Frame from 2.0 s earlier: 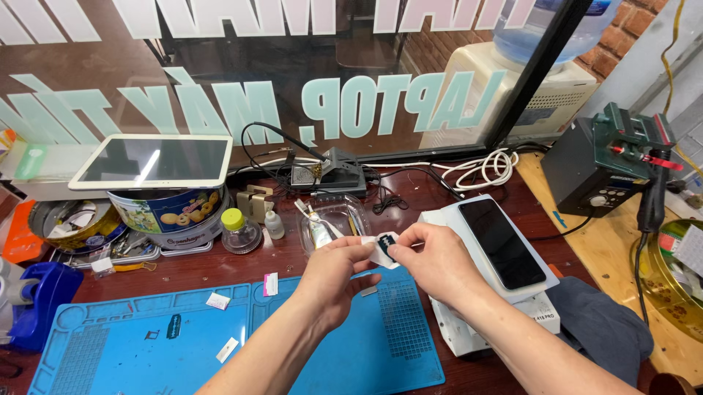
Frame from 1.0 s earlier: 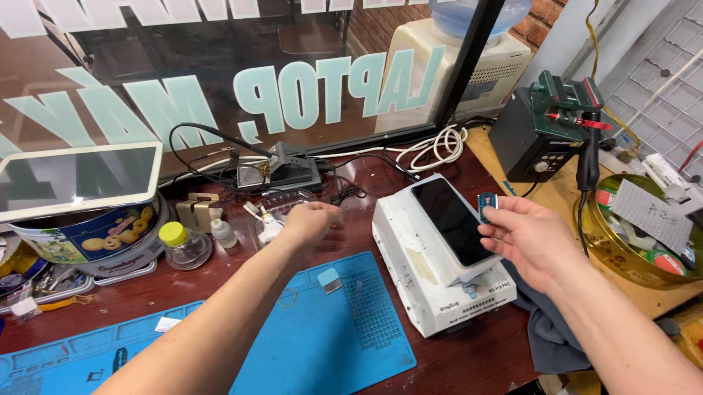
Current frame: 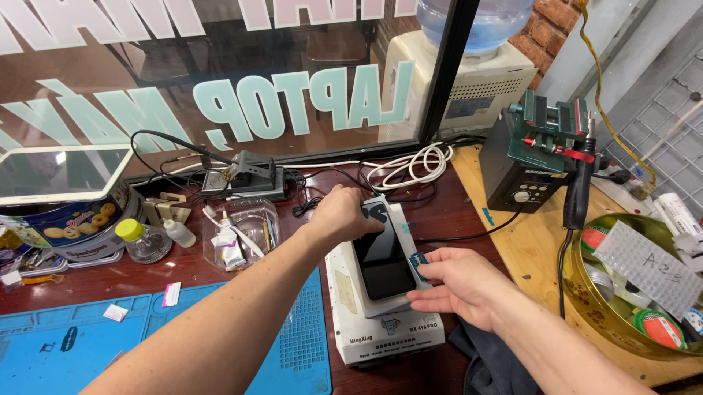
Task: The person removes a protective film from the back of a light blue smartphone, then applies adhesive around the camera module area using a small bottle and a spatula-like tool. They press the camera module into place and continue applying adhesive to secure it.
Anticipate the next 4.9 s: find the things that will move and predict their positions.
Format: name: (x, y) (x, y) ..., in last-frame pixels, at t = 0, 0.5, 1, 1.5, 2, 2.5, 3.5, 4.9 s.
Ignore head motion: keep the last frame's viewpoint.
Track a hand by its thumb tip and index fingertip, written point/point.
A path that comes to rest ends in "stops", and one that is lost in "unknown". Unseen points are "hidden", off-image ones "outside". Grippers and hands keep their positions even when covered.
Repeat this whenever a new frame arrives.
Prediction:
light blue smartphone: (380, 250) (368, 253) (362, 232) (362, 247) (369, 256) (361, 254) stops
dark razor blade: (418, 263) (433, 246) (456, 183) (410, 212) (418, 226) (395, 223) (380, 227) (401, 194)
left hand: (380, 231)/(355, 214) (348, 209)/(341, 215) (316, 216)/(329, 212) (336, 236)/(333, 223) (350, 251)/(351, 245) (348, 238)/(347, 240) (349, 233)/(347, 236) (347, 230)/(344, 234)
right hand: (420, 267)/(417, 268) (438, 250)/(434, 247) (458, 184)/(444, 190) (415, 214)/(408, 217) (422, 231)/(413, 231) (401, 228)/(399, 220) (392, 233)/(391, 228) (405, 202)/(407, 195)

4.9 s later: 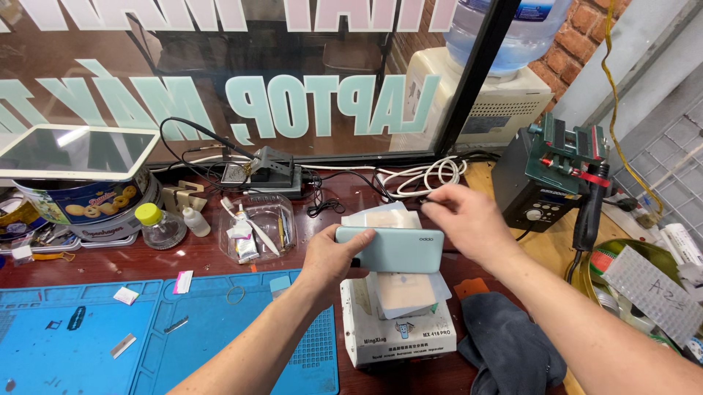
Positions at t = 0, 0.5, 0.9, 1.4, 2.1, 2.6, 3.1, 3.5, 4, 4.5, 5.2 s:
light blue smartphone: (389, 249) (412, 225) (402, 252) (391, 253) stops
dark razor blade: (424, 201) (424, 217) (392, 237) (412, 228) (403, 231) (402, 231) (420, 217) (428, 226) stops
left hand: (370, 231)/(363, 235) (393, 249)/(398, 238) (362, 213)/(374, 219) (351, 226)/(360, 228) (362, 231)/(364, 233) (362, 231)/(364, 234) (365, 235)/(363, 232) stops
right hand: (428, 208)/(430, 202) (424, 220)/(412, 219) (400, 238)/(400, 231) (422, 232)/(421, 223) (414, 240)/(411, 232) (414, 239)/(412, 232) (424, 223)/(424, 219) (434, 231)/(434, 225) stops

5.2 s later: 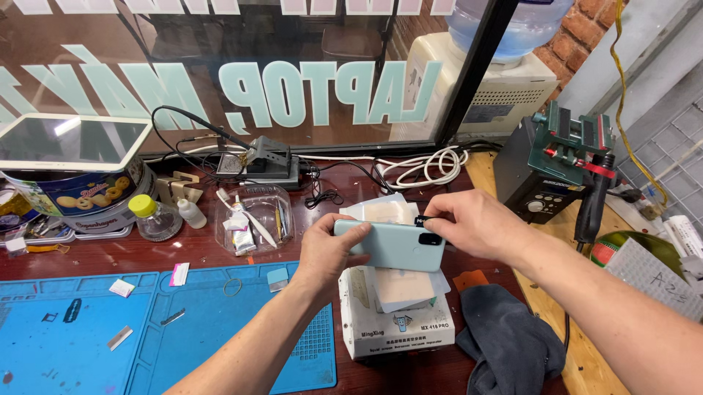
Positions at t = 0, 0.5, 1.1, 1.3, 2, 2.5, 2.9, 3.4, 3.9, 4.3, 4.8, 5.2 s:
light blue smartphone: (390, 246) (391, 245) (392, 246) (392, 245) (390, 246) (368, 240) (274, 257) (116, 269) (142, 258) (272, 230) (371, 245) (373, 246)
dark razor blade: (424, 221) (425, 220) (426, 220) (427, 219) (427, 222) (401, 206) (306, 215) (159, 222) (185, 217) (313, 190) (403, 213) (405, 214)
small needle-tip squeeze bottle: (191, 214) (191, 214) (191, 214) (191, 214) (191, 214) (191, 214) (191, 214) (191, 214) (209, 193) (365, 183) (458, 223) (455, 225)
left hand: (367, 224)/(361, 225) (367, 226)/(361, 227) (368, 226)/(362, 227) (368, 225)/(361, 226) (369, 226)/(361, 226) (339, 229)/(339, 231) (247, 253)/(249, 253) (94, 269)/(99, 273) (124, 255)/(132, 257) (249, 221)/(251, 222) (349, 229)/(345, 231) (350, 231)/(347, 234)
right hand: (430, 225)/(432, 221) (429, 226)/(430, 224) (428, 226)/(428, 226) (436, 219)/(433, 221) (437, 229)/(441, 224) (450, 180)/(440, 185) (353, 169)/(339, 189) (225, 213)/(232, 189) (208, 196)/(217, 188) (368, 180)/(373, 167) (449, 231)/(450, 216) (444, 231)/(446, 221)

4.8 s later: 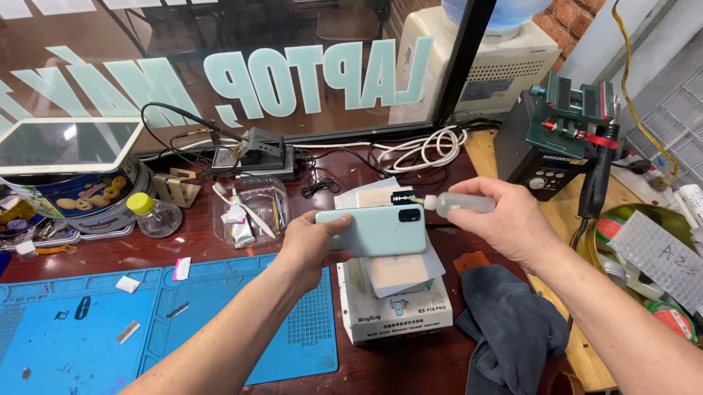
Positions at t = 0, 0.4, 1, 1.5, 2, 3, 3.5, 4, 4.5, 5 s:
small needle-tip squeeze bottle: (459, 204) (456, 206) (459, 207) (489, 196) (392, 195) (199, 236) (203, 241) stops
left hand: (349, 216)/(345, 219) (350, 218)/(348, 222) (350, 218)/(348, 221) (345, 219)/(343, 220) (313, 201)/(311, 209) (213, 241)/(189, 226) (240, 253)/(230, 245) (364, 204)/(361, 199) (406, 218)/(404, 215) (422, 235)/(421, 234)
right hand: (451, 213)/(451, 198) (445, 213)/(447, 203) (450, 214)/(452, 203) (494, 189)/(476, 186) (381, 207)/(381, 186) (277, 207)/(281, 211) (471, 250)/(482, 235) (461, 235)/(464, 227) (460, 237)/(459, 235) (454, 237)/(458, 235)

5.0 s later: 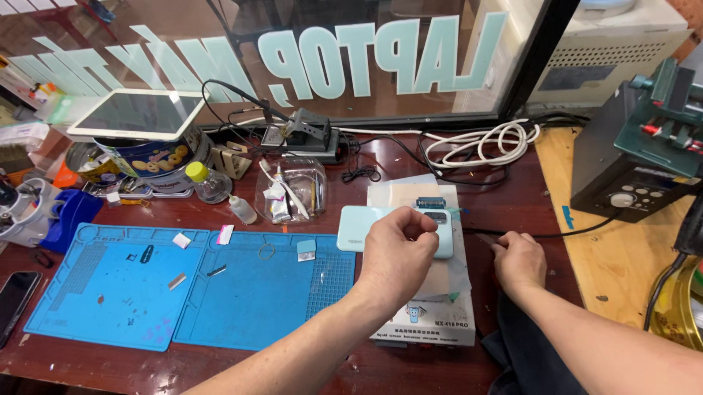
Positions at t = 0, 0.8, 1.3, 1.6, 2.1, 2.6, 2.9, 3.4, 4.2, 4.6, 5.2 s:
light blue smartphone: (393, 230) (393, 230) (393, 230) (393, 230) (386, 229) (388, 225) (386, 216) (402, 222) stops
thin clear plastic piece: hidden (485, 227) (455, 222) (436, 220) hidden hidden hidden hidden hidden hidden hidden
left hand: (431, 237)/(431, 234) (479, 204)/(482, 213) (442, 223)/(442, 230) (425, 214)/(428, 221) (376, 206)/(344, 173) (362, 222)/(357, 211) (360, 215)/(354, 204) (415, 203)/(414, 190) (408, 199)/(411, 195) stops
right hand: (492, 244)/(498, 242) (502, 227)/(503, 225) (465, 205)/(465, 200) (483, 188)/(461, 193) (484, 186)/(480, 192) (458, 222)/(453, 222) (444, 221)/(442, 220) (445, 227)/(441, 224) (434, 205)/(432, 199) stops

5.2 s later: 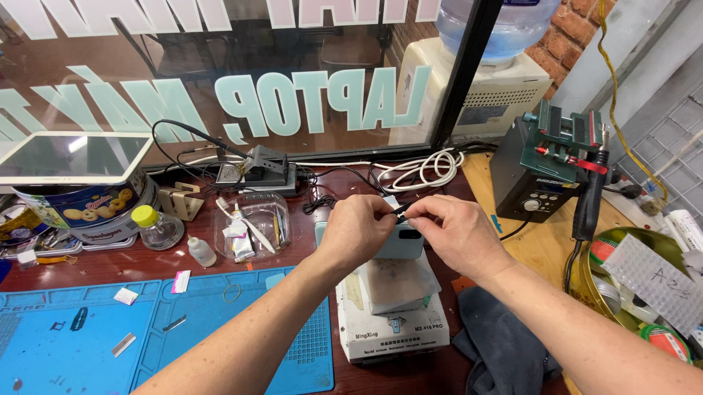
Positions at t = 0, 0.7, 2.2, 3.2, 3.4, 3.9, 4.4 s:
dark razor blade: (401, 212) (399, 211) (399, 208) (393, 196) stops
left hand: (391, 217)/(390, 214) (389, 216)/(389, 217) (387, 217)/(388, 217) (380, 201)/(380, 206) stops

